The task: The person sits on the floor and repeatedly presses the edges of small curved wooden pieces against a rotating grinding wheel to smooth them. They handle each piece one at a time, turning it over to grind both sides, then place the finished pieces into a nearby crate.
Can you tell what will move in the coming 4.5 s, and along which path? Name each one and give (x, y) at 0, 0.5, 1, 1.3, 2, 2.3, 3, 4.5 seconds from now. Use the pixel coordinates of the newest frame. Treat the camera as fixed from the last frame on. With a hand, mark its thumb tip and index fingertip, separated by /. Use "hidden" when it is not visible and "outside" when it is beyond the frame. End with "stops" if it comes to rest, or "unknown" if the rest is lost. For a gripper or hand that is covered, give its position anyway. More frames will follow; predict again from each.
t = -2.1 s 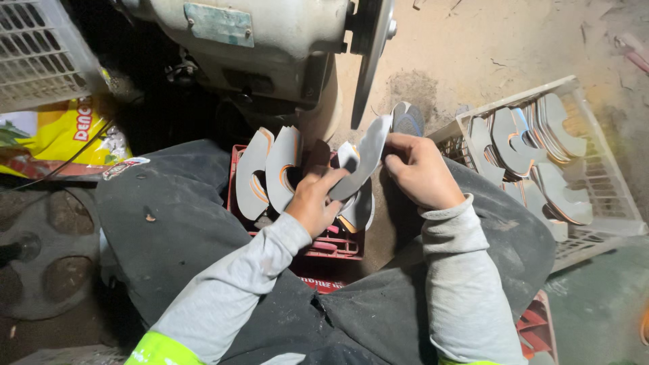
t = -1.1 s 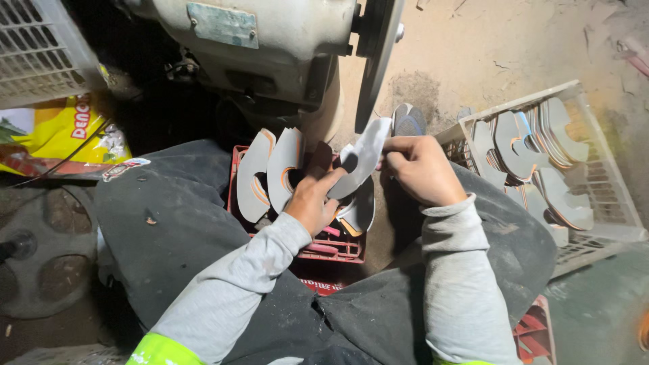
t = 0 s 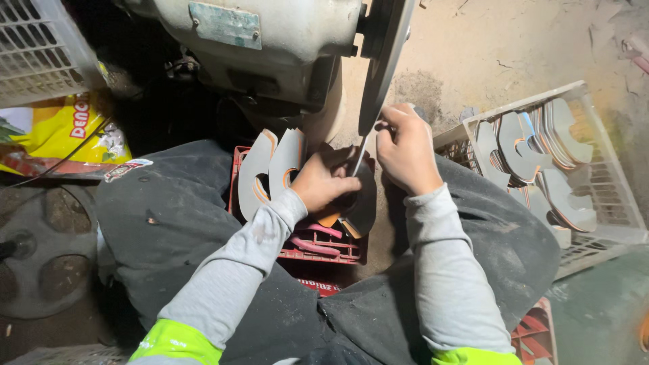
grey-white curved piece: (361, 154) (362, 152) (369, 146) (361, 149) (375, 142) (362, 151) (383, 187) (360, 153)
left hand: (358, 186)/(361, 168) (359, 186)/(364, 165) (367, 186)/(372, 162) (361, 176)/(354, 167) (365, 192)/(366, 161) (362, 177)/(359, 169) (375, 230)/(367, 189) (369, 183)/(366, 164)
right hand: (389, 128)/(378, 113) (381, 129)/(371, 119) (392, 131)/(381, 110) (377, 127)/(368, 111) (391, 136)/(384, 125) (379, 129)/(367, 108) (405, 183)/(402, 168) (386, 136)/(371, 119)

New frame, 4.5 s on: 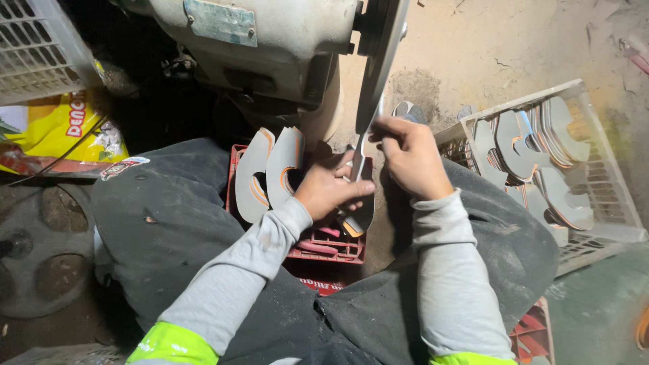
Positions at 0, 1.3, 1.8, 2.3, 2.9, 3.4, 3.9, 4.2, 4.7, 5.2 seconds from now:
grey-white curved piece: (360, 157) (347, 155) (349, 152) (355, 165) (358, 159) (350, 166) (363, 170) (379, 142) (357, 139) (354, 144)
left hand: (369, 187)/(366, 167) (366, 185)/(361, 174) (368, 176)/(365, 168) (345, 205)/(333, 177) (345, 200)/(326, 185) (354, 201)/(356, 174) (345, 186)/(328, 167) (373, 200)/(360, 156) (359, 163)/(363, 154) (359, 179)/(364, 164)
right hand: (387, 139)/(371, 123) (386, 140)/(367, 124) (388, 131)/(377, 125) (402, 167)/(384, 165) (409, 139)/(388, 142) (383, 148)/(366, 134) (395, 167)/(390, 167) (380, 153)/(396, 149) (380, 130)/(366, 103) (376, 146)/(363, 118)

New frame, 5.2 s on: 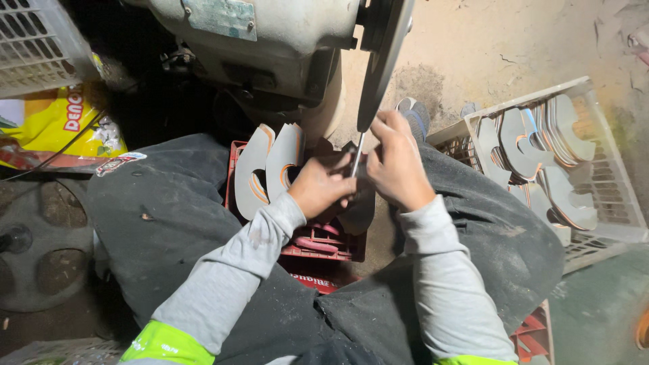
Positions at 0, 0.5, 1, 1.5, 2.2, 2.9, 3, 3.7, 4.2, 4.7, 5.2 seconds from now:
grey-white curved piece: (358, 154) (364, 148) (367, 155) (359, 167) (371, 174) (363, 190) (368, 186) stops
orange curved piece: (321, 163) (321, 163) (321, 163) (321, 163) (321, 163) (321, 163) (321, 163) (328, 179) (386, 194) (362, 134) (363, 137)
left hand: (362, 181)/(366, 165) (367, 165)/(366, 159) (351, 205)/(350, 173) (355, 205)/(355, 176) (360, 224)/(364, 192) (321, 171)/(316, 158) (319, 169)/(314, 155) (317, 169)/(312, 151) (361, 219)/(378, 220) (365, 155)/(371, 148) (366, 159)/(371, 154)
right hand: (380, 147)/(366, 118) (384, 122)/(369, 99) (388, 158)/(375, 138) (391, 158)/(374, 130) (396, 163)/(392, 165) (371, 175)/(368, 155) (367, 166)/(375, 152) (332, 203)/(341, 187) (408, 171)/(402, 167) (381, 105)/(376, 77) (389, 111)/(377, 83)

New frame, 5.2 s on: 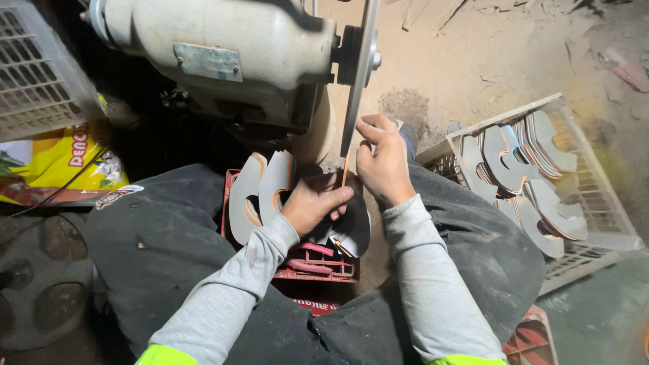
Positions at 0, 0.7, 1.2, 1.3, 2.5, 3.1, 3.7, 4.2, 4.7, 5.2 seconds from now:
orange curved piece: (346, 170) (340, 165) (337, 182) (337, 187) (360, 192) (359, 179) (338, 171) (343, 175) (334, 169) (337, 174)
left hand: (350, 191)/(356, 185) (343, 181)/(348, 172) (340, 211)/(347, 194) (340, 224)/(344, 202) (364, 236)/(354, 221) (362, 228)/(344, 174) (360, 190)/(354, 171) (346, 224)/(328, 186) (353, 189)/(350, 172) (349, 227)/(333, 197)
right hand: (369, 146)/(356, 120) (360, 139)/(348, 119) (357, 165)/(346, 145) (360, 175)/(346, 160) (370, 200)/(362, 183) (388, 155)/(384, 150) (366, 145)/(346, 125) (371, 170)/(358, 170) (358, 134)/(342, 124) (363, 172)/(347, 163)

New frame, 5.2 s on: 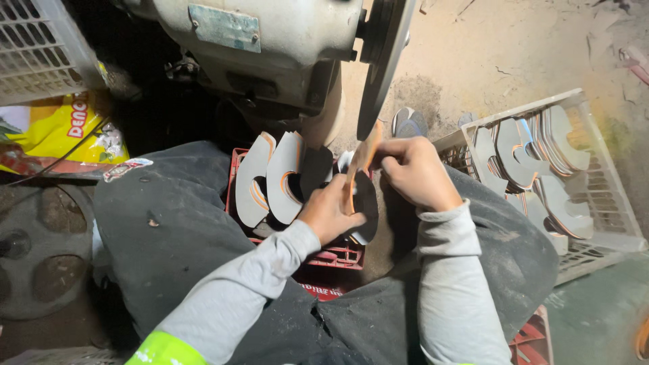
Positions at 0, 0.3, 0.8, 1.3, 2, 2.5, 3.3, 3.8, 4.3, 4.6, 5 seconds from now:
orange curved piece: (361, 160) (358, 166) (343, 203) (338, 218) (345, 172) (357, 168) (382, 163) (356, 166) (357, 187) (362, 161) (357, 187)
left hand: (366, 216)/(351, 184) (371, 208)/(368, 176) (343, 256)/(334, 215) (338, 267)/(319, 218) (353, 197)/(360, 183) (351, 226)/(349, 181) (376, 215)/(364, 173) (356, 191)/(362, 170) (333, 219)/(332, 187) (357, 201)/(361, 174) (341, 225)/(340, 196)
right hand: (388, 160)/(371, 149) (384, 141)/(371, 127) (361, 199)/(352, 190) (355, 210)/(350, 213) (365, 152)/(353, 140) (390, 168)/(371, 164) (376, 178)/(393, 172) (381, 153)/(368, 123) (389, 192)/(374, 177) (382, 155)/(373, 137) (382, 190)/(367, 172)

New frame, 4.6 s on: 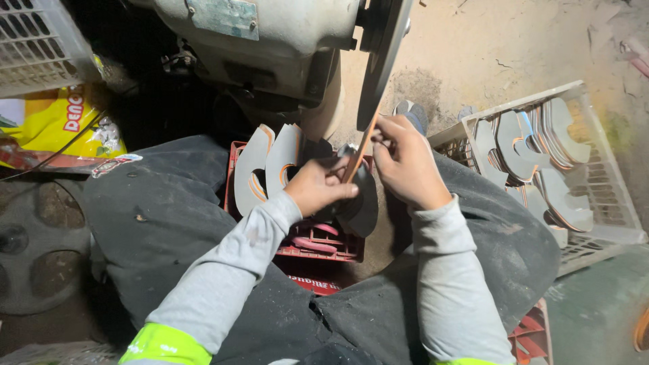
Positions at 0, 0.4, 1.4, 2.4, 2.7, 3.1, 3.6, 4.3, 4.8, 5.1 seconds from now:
orange curved piece: (361, 152) (356, 179) (376, 149) (370, 138) (357, 143) (357, 168) (361, 145) (375, 143) (359, 144) (367, 171)
left hand: (356, 193)/(360, 166) (340, 217)/(338, 188) (366, 206)/(357, 163) (358, 188)/(357, 160) (357, 168)/(359, 160) (349, 210)/(348, 181) (360, 167)/(363, 158) (359, 194)/(356, 166) (361, 163)/(362, 156) (369, 222)/(357, 204)
right hand: (382, 146)/(373, 127) (382, 181)/(367, 163) (385, 143)/(389, 139) (390, 142)/(379, 124) (377, 121)/(364, 99) (381, 165)/(364, 148) (383, 119)/(370, 95) (391, 149)/(378, 131) (380, 127)/(362, 99) (378, 191)/(369, 166)

